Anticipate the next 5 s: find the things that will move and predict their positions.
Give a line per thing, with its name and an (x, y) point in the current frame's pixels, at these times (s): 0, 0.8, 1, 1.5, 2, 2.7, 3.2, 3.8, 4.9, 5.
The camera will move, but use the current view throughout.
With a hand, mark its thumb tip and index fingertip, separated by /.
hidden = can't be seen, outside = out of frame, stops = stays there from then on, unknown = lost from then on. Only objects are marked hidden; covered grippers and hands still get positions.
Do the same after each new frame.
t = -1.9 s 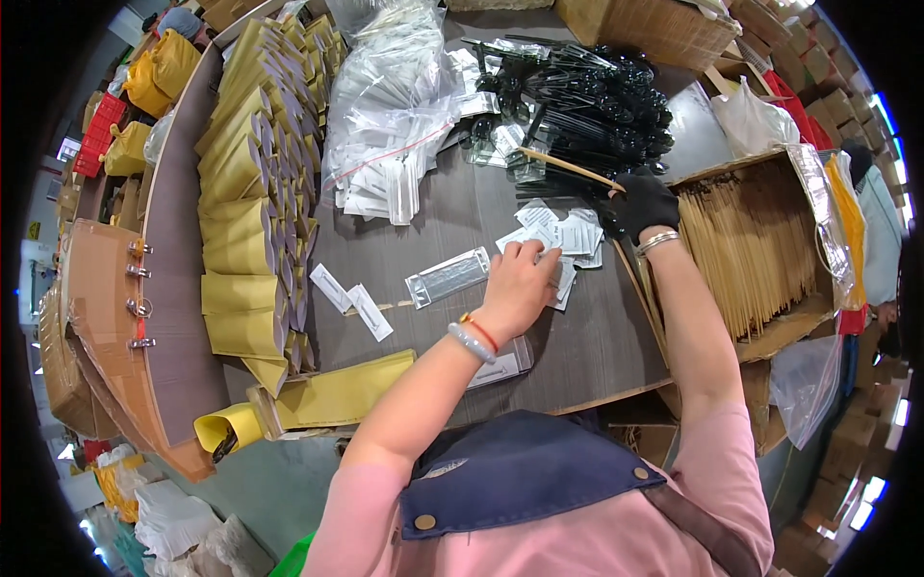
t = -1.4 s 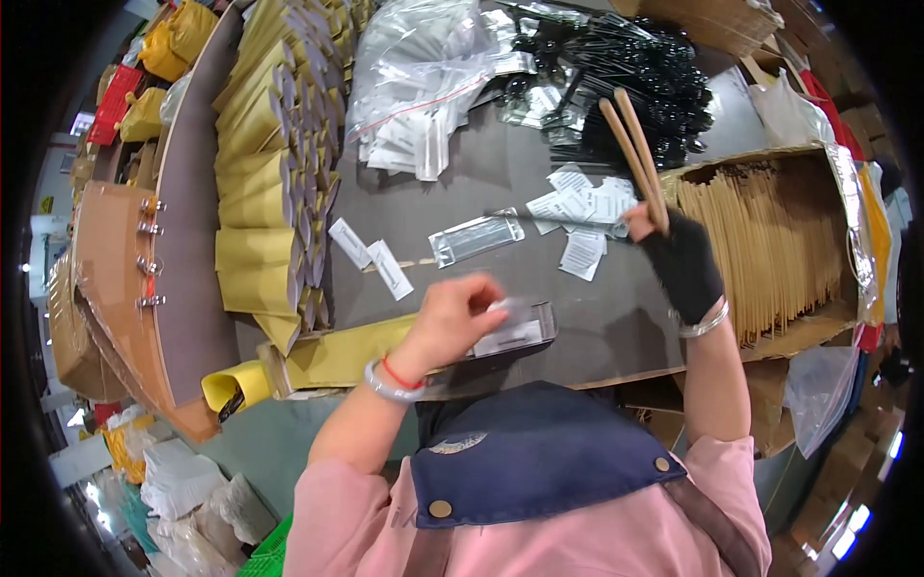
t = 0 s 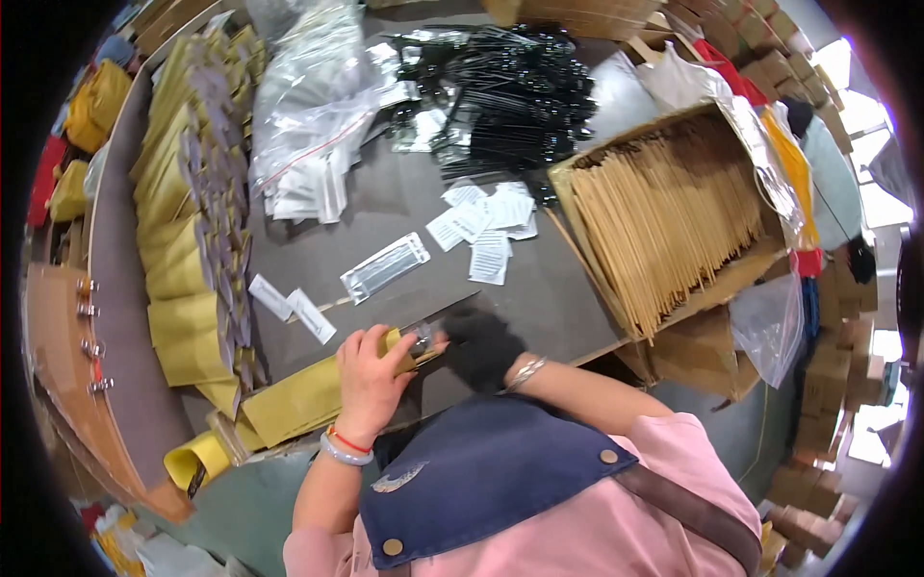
curved metal scoop: (437, 322) (435, 357) (449, 318) (442, 331) (408, 363) (433, 346) stops
yellow paper sleeve: (313, 392) (284, 395) (190, 333) stops
left hand: (404, 379)/(410, 333) (367, 397)/(387, 370) (254, 372)/(260, 342) (379, 368)/(328, 339) (385, 369)/(331, 336) (302, 327)/(293, 318) (303, 325)/(296, 318) (305, 325)/(298, 319) (304, 336)/(305, 333) (305, 345)/(304, 343)
right hand: (442, 348)/(443, 343) (430, 375)/(417, 329) (457, 347)/(460, 287) (475, 354)/(475, 304) (434, 384)/(425, 337) (680, 260)/(684, 259) (675, 258)/(679, 258) (679, 262)/(687, 259) (696, 184)/(711, 178) (669, 193)/(695, 183)

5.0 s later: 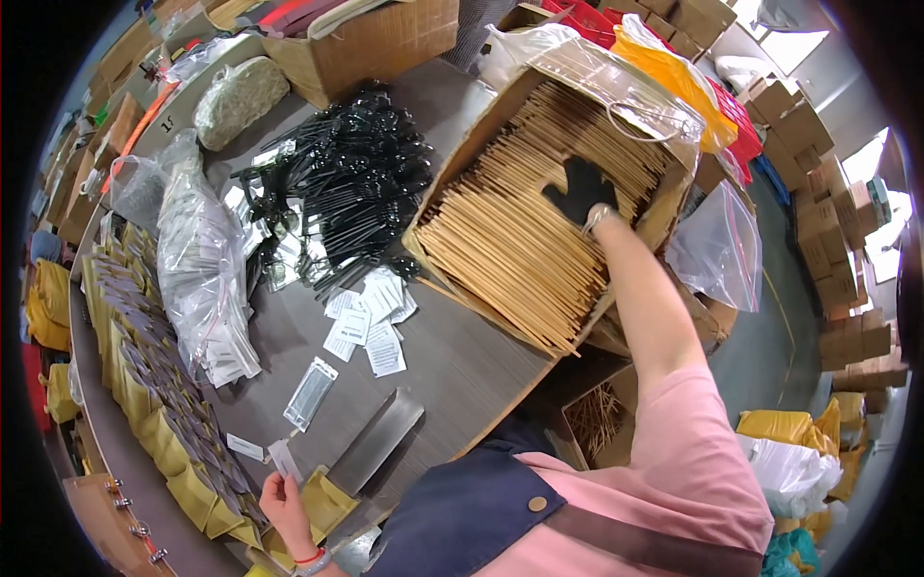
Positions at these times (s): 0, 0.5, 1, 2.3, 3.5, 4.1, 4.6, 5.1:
pair of wooden chopsticks: hidden hidden hidden (415, 340) (375, 246) (377, 324) (391, 445) hidden
black plastic spoon: hidden hidden hidden hidden hidden (386, 414) (380, 434) hidden
small white packet: (284, 462) (288, 446) (285, 452) (305, 399) (365, 448) (365, 448) hidden hidden
clear zip packet: (310, 394) (310, 394) (310, 394) (310, 394) (387, 441) (387, 441) (387, 441) hidden
printed paper slip: hidden hidden hidden hidden (358, 329) (372, 455) hidden hidden
left hand: (289, 476)/(289, 474) (289, 463)/(290, 459) (286, 470)/(287, 467) (312, 423)/(292, 410) (360, 346)/(347, 324) (391, 479)/(376, 464) (368, 499)/(327, 471) (373, 468)/(344, 435)
right hand: (543, 182)/(569, 154) (493, 270)/(525, 217) (611, 232)/(610, 225) (446, 375)/(443, 375) (424, 285)/(428, 277) (405, 379)/(413, 380) (428, 408)/(400, 411) (372, 467)/(362, 450)

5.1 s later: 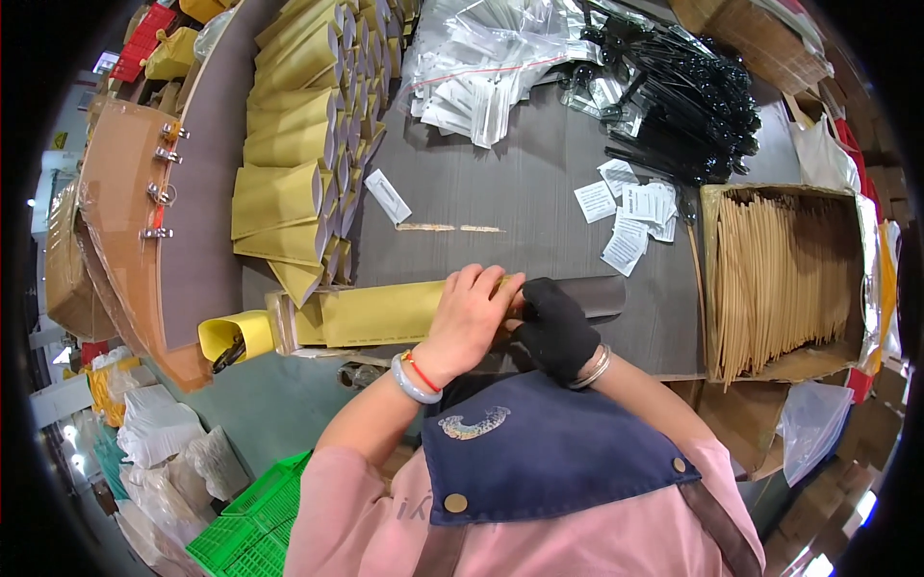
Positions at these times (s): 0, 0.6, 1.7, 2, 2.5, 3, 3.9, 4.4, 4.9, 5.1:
curved metal scoop: (580, 297) (582, 275) (527, 303) stops
yellow paper sleeve: (401, 313) (270, 199) stops
pair of wooden chopsticks: hidden hidden hidden hidden hidden hidden (782, 277) (628, 160) (606, 248) (527, 273)
black plastic spoon: hidden hidden hidden hidden hidden hidden hidden hidden (551, 299) (523, 301)
small white packet: (387, 196) (387, 196) (385, 192) (383, 193) (396, 214) hidden hidden hidden hidden hidden
clear zip packet: hidden hidden hidden hidden hidden (567, 188) (549, 263) (535, 310) stops
printed paper slip: hidden hidden hidden hidden hidden hidden (634, 284) (639, 273) (517, 320) (501, 320)
bunch of clear packets and black spoons: (601, 87) (601, 87) (602, 90) (597, 98) (547, 174) (564, 183) stops
left hand: (503, 324)/(523, 276) (404, 264)/(381, 224) (404, 219)/(377, 190) (401, 218)/(374, 192) (387, 237)/(384, 218) (547, 165)/(529, 168) (584, 313)/(610, 286) (628, 290)/(631, 281) (502, 355)/(516, 324) (488, 356)/(496, 323)
right hand: (512, 324)/(517, 302) (599, 316)/(618, 267) (567, 43)/(565, 33) (567, 65)/(563, 59) (542, 160)/(540, 130) (782, 287)/(790, 283) (730, 274)/(730, 263) (630, 210)/(646, 210) (608, 306)/(604, 300) (565, 314)/(569, 290)

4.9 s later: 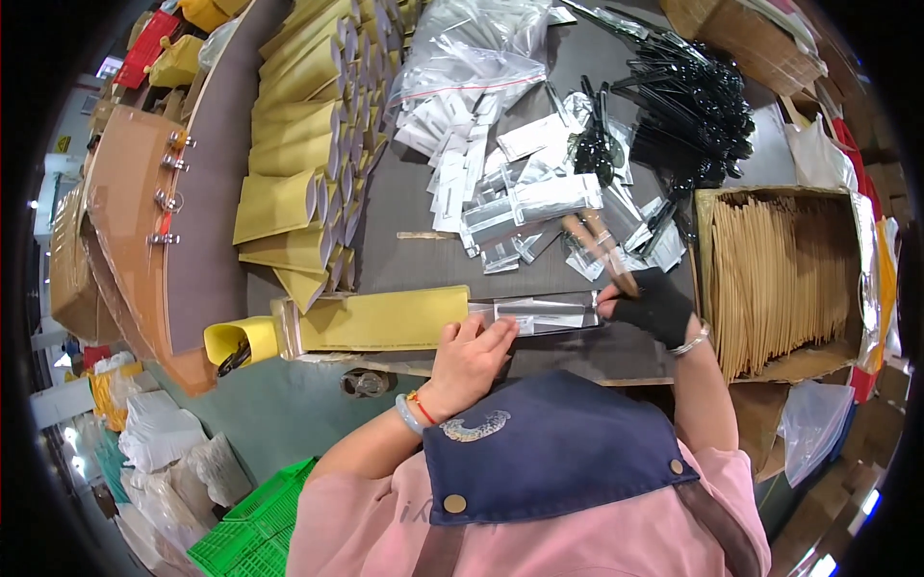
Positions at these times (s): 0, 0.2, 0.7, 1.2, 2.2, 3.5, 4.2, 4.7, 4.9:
yellow paper sleeve: (384, 319) (384, 319) (403, 321) (409, 325) (274, 198) stops
pair of wooden chopsticks: (602, 252) (525, 278) hidden hidden hidden hidden hidden hidden hidden
pair of wooden chopsticks: hidden hidden hidden hidden hidden hidden (676, 176) (646, 172) (631, 179)
black plastic spoon: (549, 303) (522, 305) hidden hidden hidden hidden hidden hidden hidden
black plastic spoon: hidden hidden hidden hidden hidden (681, 211) (681, 211) (674, 217) (667, 226)
clear zip packet: hidden hidden hidden hidden (559, 198) (568, 192) (547, 254) (526, 311) (526, 311)
left hand: (502, 359)/(515, 328) (488, 359)/(496, 326) (499, 346)/(506, 291) (500, 335)/(522, 320) (471, 319)/(428, 270) (533, 217)/(531, 187) (578, 320)/(587, 287) (633, 273)/(633, 271) (621, 289)/(632, 265)
right hand: (605, 309)/(602, 304) (563, 318)/(567, 294) (539, 326)/(532, 310) (547, 339)/(553, 299) (564, 348)/(572, 297) (787, 311)/(795, 309) (664, 243)/(665, 243) (670, 236)/(671, 210) (663, 230)/(662, 208)

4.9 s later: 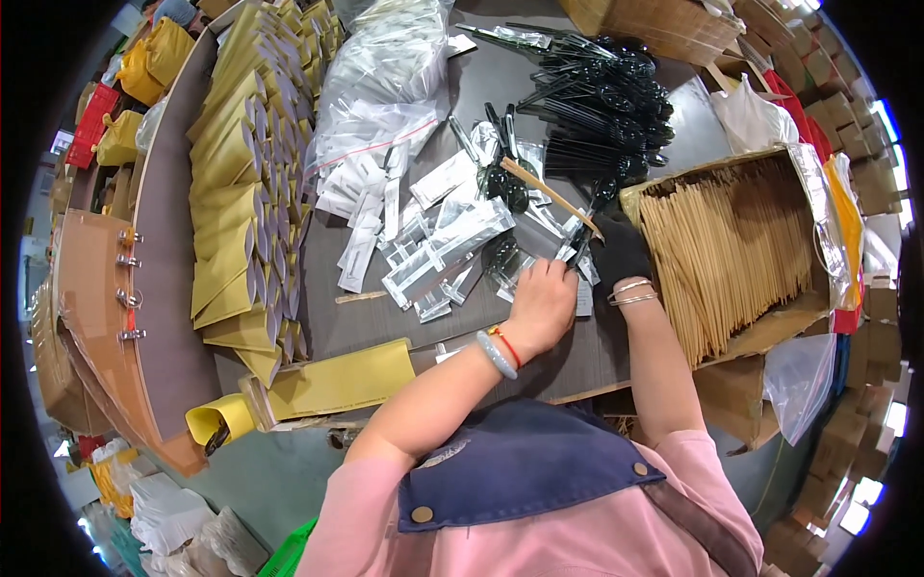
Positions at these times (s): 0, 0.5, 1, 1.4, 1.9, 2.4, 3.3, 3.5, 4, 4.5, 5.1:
curved metal scoop: (440, 355) (440, 355) (440, 355) (440, 355) (466, 349) (494, 326) (476, 345) (492, 342) stops
yellow paper sleeve: (341, 381) (341, 381) (341, 381) (359, 377) (364, 377) (219, 287) stops
pair of wooden chopsticks: (553, 196) (442, 333) (488, 351) (457, 358) hidden hidden hidden hidden hidden hidden hidden
pair of wooden chopsticks: hidden hidden hidden hidden hidden hidden hidden hidden hidden (683, 222) (584, 231)
black plastic spoon: (583, 242) (523, 294) (455, 351) hidden hidden hidden hidden hidden hidden hidden hidden
clear zip packet: hidden hidden hidden hidden hidden hidden (474, 229) (474, 229) (479, 226) (482, 290) (478, 352)
printed paper slip: (580, 293) (459, 349) hidden hidden hidden hidden hidden hidden hidden hidden hidden
left hand: (562, 307)/(567, 281) (454, 395)/(463, 368) (420, 396)/(409, 349) (450, 379)/(438, 332) (454, 358)/(468, 344) (322, 319)/(300, 302) (388, 275)/(355, 252) (411, 230)/(383, 212) (459, 248)/(452, 226) (460, 311)/(451, 293) (565, 297)/(571, 258)
right hand: (595, 238)/(589, 217) (500, 332)/(502, 319) (543, 350)/(521, 330) (476, 366)/(457, 347) (492, 361)/(481, 321) (530, 350)/(529, 302) (495, 332)/(499, 290) (684, 263)/(697, 249) (737, 283)/(746, 275) (671, 273)/(677, 267) (583, 282)/(589, 284)

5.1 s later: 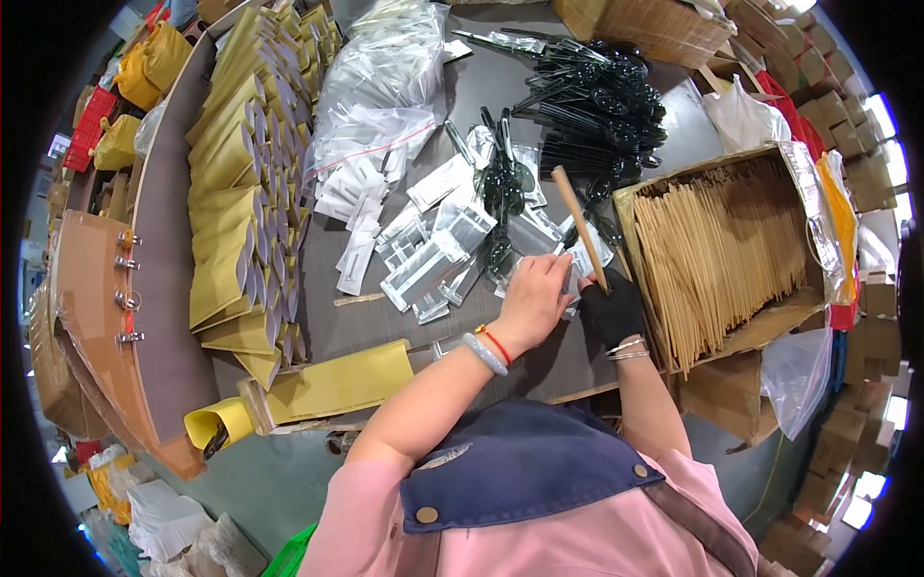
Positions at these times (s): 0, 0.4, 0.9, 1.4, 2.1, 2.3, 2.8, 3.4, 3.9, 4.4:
curved metal scoop: (440, 353) (440, 353) (440, 353) (440, 353) (440, 353) (440, 353) (440, 353) (440, 353) (440, 353) (483, 320)
yellow paper sleeve: (339, 382) (339, 382) (339, 382) (339, 382) (339, 382) (339, 382) (339, 382) (359, 382) (366, 379) (205, 301)
pair of wooden chopsticks: (582, 231) (548, 176) (494, 149) (650, 185) (566, 236) (502, 306) (488, 349) (484, 361) hidden hidden
black plastic spoon: hidden hidden (540, 221) (602, 243) (500, 326) (477, 341) (476, 341) (474, 353) hidden hidden
printed paper slip: hidden (560, 275) (523, 303) (478, 335) (457, 350) (455, 360) hidden hidden hidden hidden
left hand: (563, 297)/(569, 257) (553, 283)/(552, 262) (564, 272)/(558, 259) (469, 343)/(472, 318) (457, 378)/(462, 353) (443, 395)/(442, 363) (421, 390)/(423, 348) (453, 385)/(461, 344) (472, 360)/(484, 326) (296, 301)/(290, 278)
right hand: (581, 282)/(587, 284) (567, 230)/(578, 224) (519, 184)/(528, 170) (623, 252)/(618, 250) (567, 301)/(561, 304) (542, 328)/(542, 305) (545, 343)/(525, 326) (510, 369)/(502, 346) (476, 369)/(474, 352) (532, 344)/(541, 291)

